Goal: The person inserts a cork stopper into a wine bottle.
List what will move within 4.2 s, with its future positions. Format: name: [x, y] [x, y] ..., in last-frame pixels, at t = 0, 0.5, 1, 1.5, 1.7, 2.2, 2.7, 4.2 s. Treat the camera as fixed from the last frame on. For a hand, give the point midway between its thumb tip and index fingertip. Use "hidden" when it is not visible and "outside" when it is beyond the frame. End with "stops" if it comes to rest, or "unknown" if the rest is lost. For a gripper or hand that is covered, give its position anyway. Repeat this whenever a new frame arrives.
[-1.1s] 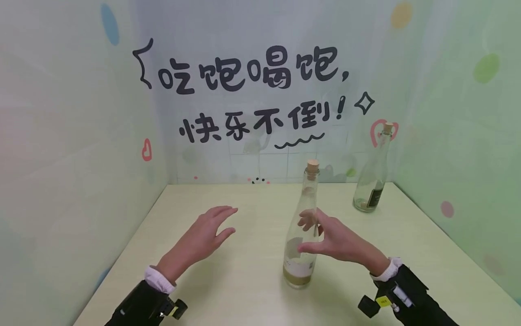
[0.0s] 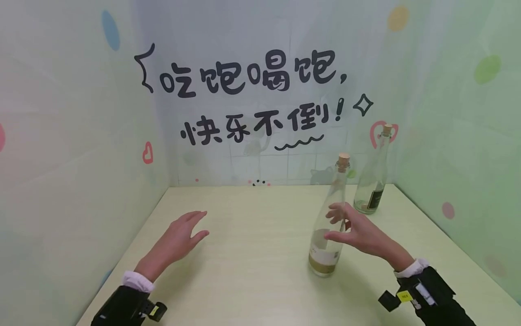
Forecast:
corked clear glass bottle with white and gold label: [331, 223] [345, 216] [356, 212] [370, 207] [376, 205] [387, 203] [402, 200] [408, 194]
right hand: [321, 219] [335, 213] [345, 210] [361, 203] [366, 201] [378, 198] [393, 194] [401, 189]

